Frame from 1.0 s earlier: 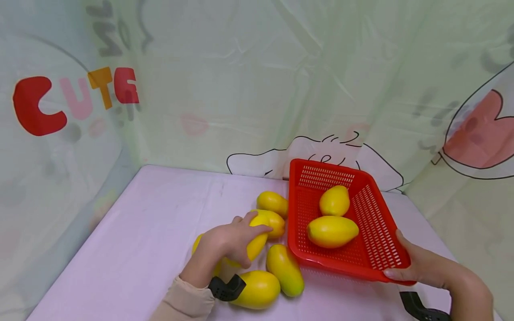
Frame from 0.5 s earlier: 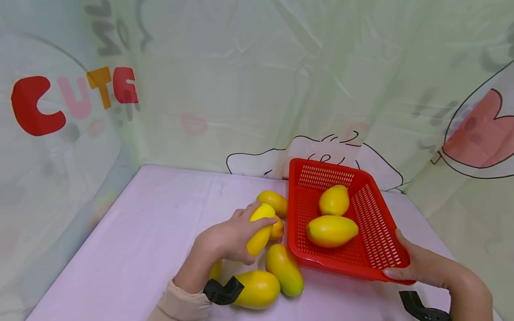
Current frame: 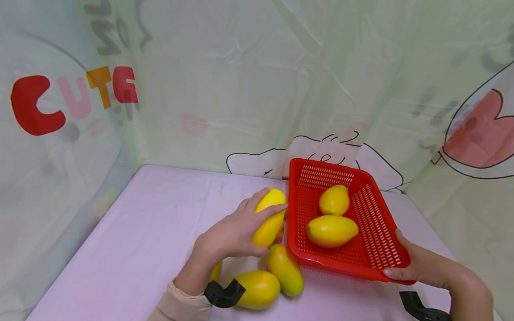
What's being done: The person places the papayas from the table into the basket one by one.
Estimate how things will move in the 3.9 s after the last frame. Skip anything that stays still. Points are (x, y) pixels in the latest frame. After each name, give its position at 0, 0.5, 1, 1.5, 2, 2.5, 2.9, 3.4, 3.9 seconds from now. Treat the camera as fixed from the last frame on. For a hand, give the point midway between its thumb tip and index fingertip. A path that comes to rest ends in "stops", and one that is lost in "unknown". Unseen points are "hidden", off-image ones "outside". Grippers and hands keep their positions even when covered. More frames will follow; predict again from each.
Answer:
large yellow papaya: (269, 218) (286, 213) (302, 222) (308, 222) (311, 226) (314, 230) (315, 232) stops
left hand: (289, 227) (310, 223) (322, 231) (326, 229) (328, 232) (331, 236) (328, 235) (329, 233) (333, 235)

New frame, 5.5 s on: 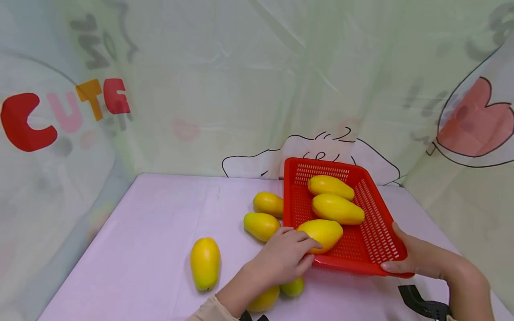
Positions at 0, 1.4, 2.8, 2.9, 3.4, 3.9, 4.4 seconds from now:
small yellow papaya: (205, 263) (205, 263) (207, 267) (207, 266) (220, 243) (220, 241) (230, 231)
left hand: (329, 253) (268, 224) (235, 249) (234, 249) (243, 228) (244, 235) (249, 227)

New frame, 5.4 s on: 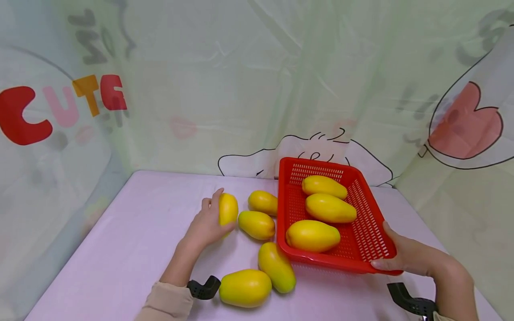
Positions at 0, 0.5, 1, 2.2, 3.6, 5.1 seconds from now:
small yellow papaya: (227, 211) (234, 203) (238, 202) (257, 205) (273, 218) (295, 231)
left hand: (241, 206) (247, 198) (252, 200) (273, 202) (293, 221) (315, 237)

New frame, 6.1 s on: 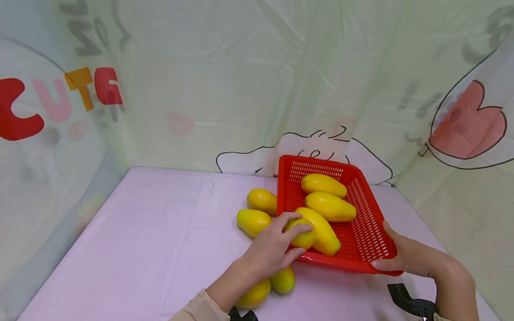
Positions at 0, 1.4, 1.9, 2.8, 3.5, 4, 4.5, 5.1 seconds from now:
plump yellow papaya: (251, 292) (251, 292) (251, 292) (251, 302) (258, 312) (265, 318) (271, 320) (292, 315)
left hand: (321, 241) (287, 239) (271, 268) (269, 296) (280, 308) (293, 318) outside (314, 311)

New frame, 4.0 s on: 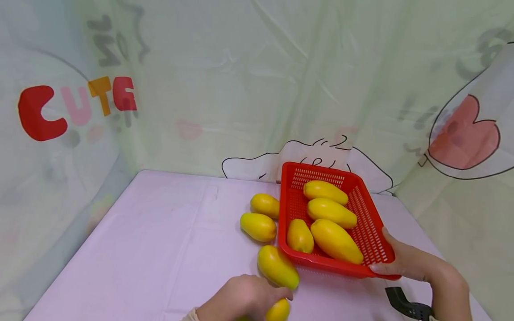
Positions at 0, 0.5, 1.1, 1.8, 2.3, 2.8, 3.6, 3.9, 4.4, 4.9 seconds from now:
plump yellow papaya: (267, 310) (272, 312) (291, 304) (302, 253) (303, 246) (304, 246) (304, 238) (301, 235) (302, 232) (315, 229)
left hand: (293, 317) outside (314, 308) (321, 256) (324, 256) (326, 257) (326, 249) (323, 246) (319, 246) (324, 248)

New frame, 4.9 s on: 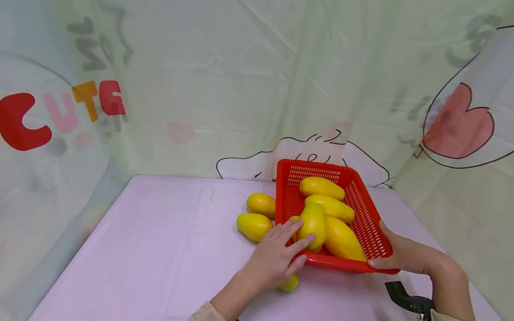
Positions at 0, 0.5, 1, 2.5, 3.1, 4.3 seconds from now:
plump yellow papaya: (312, 227) (326, 235) (316, 246) stops
green-tipped yellow papaya: (289, 282) (289, 282) (289, 282) (289, 282) (284, 276) (279, 283)
left hand: (322, 245) (325, 243) (289, 219) (284, 264) (294, 264) (293, 279)

